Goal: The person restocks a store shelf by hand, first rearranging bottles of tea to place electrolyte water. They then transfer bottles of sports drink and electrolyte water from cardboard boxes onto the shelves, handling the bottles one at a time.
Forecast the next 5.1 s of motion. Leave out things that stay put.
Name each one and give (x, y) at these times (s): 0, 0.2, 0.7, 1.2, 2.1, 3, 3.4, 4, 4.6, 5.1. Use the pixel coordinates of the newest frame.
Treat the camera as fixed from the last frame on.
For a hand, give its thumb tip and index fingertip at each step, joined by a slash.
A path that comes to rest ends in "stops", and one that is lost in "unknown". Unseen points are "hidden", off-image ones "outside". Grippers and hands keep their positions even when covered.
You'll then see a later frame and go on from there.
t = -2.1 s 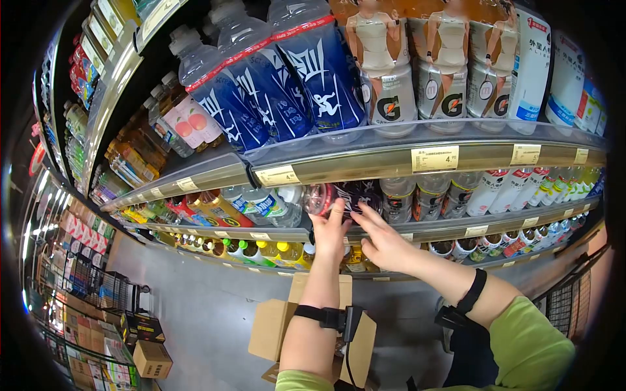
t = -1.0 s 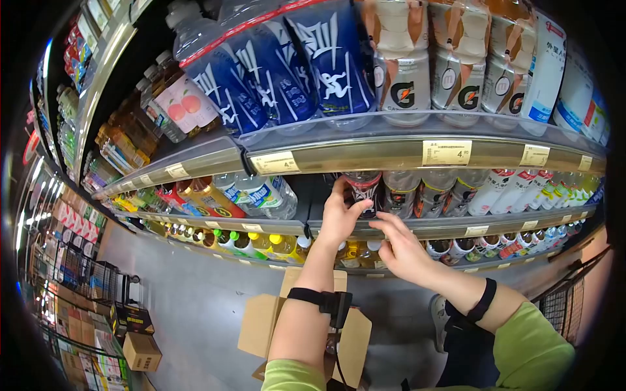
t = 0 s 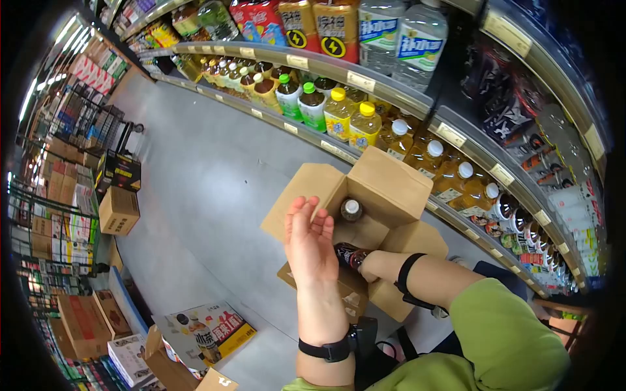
purple sports drink bottle: (350, 256) (351, 256) (418, 220) (497, 204) (472, 72) (491, 93) stops
purple sports drink bottle: (351, 209) (351, 209) (351, 209) (351, 209) hidden hidden hidden (349, 211) (354, 224) (421, 205)
left hand: (302, 205)/(299, 197) (293, 204)/(292, 197) (383, 239)/(376, 189) (442, 209)/(431, 185) (476, 99)/(470, 97) (486, 115)/(472, 89) (470, 119)/(443, 86) (300, 211)/(301, 204) (329, 215)/(317, 194) (435, 216)/(419, 177)
right hand: (369, 277)/(359, 271) (367, 274)/(357, 270) (430, 201)/(424, 187) (515, 213)/(514, 178) (504, 134)/(510, 87) (509, 158)/(510, 126) (486, 181)/(484, 159) (361, 220)/(352, 205) (362, 223)/(363, 199) (468, 240)/(477, 199)

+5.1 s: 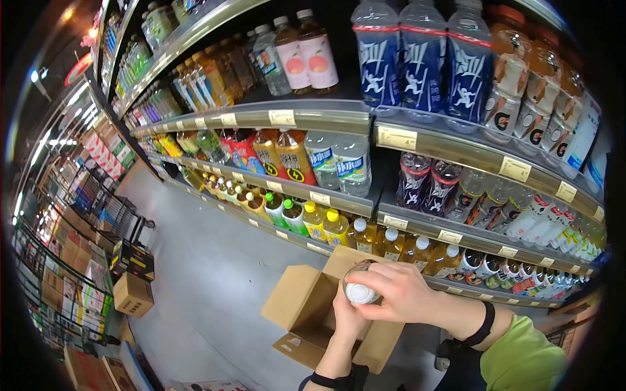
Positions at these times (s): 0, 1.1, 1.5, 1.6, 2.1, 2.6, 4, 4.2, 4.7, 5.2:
purple sports drink bottle: (360, 284) (373, 171) (365, 192) (363, 201) (385, 189) (388, 175) (387, 175) (392, 170) stops
left hand: (371, 290)/(353, 266) (392, 184)/(371, 182) (383, 195)/(372, 192) (380, 206)/(372, 200) (392, 187)/(373, 189) (396, 169)/(375, 170) (394, 184)/(370, 167) (397, 166)/(369, 152) (389, 155)/(383, 142) (389, 151)/(381, 146)
right hand: (362, 302)/(352, 279) (410, 251)/(402, 228) (417, 256)/(409, 235) (420, 256)/(412, 235) (422, 260)/(414, 238) (395, 234)/(394, 206) (402, 240)/(400, 217) (406, 242)/(403, 220) (420, 251)/(415, 229) (427, 249)/(423, 228)

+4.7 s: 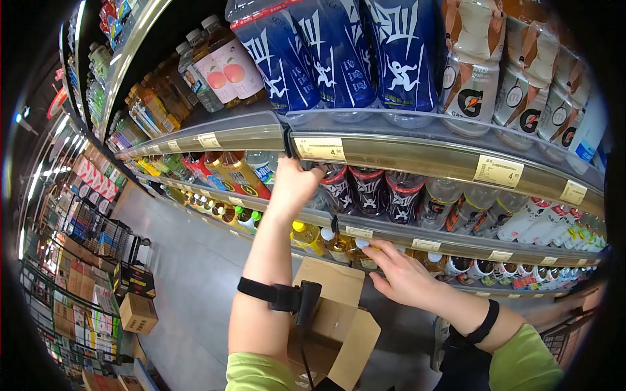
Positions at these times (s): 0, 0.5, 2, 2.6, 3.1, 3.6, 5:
purple sports drink bottle: (335, 188) (336, 187) (305, 224) hidden hidden hidden hidden
open electrolyte water cardboard box: (318, 330) (318, 330) (302, 347) (181, 385) hidden hidden hidden
left hand: (326, 164)/(320, 149) (328, 159)/(320, 153) (278, 375)/(281, 375) unknown
right hand: (376, 276)/(369, 249) (385, 273)/(379, 248) outside unknown

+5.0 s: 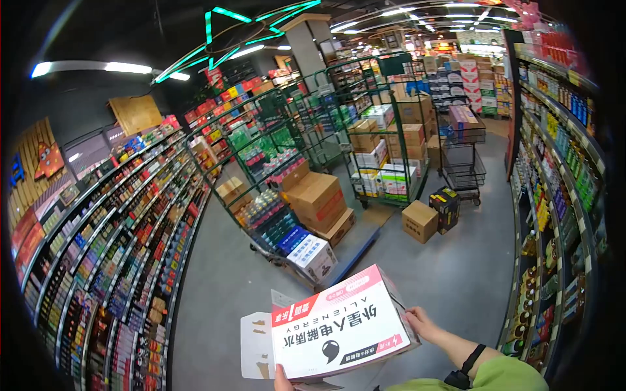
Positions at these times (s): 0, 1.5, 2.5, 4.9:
open electrolyte water cardboard box: (335, 327) (237, 346) (251, 281) hidden
left hand: (276, 365)/(282, 361) (230, 353)/(229, 353) (259, 288)/(256, 288) unknown
right hand: (407, 316)/(406, 311) (330, 326)/(332, 325) (320, 313)/(324, 316) unknown

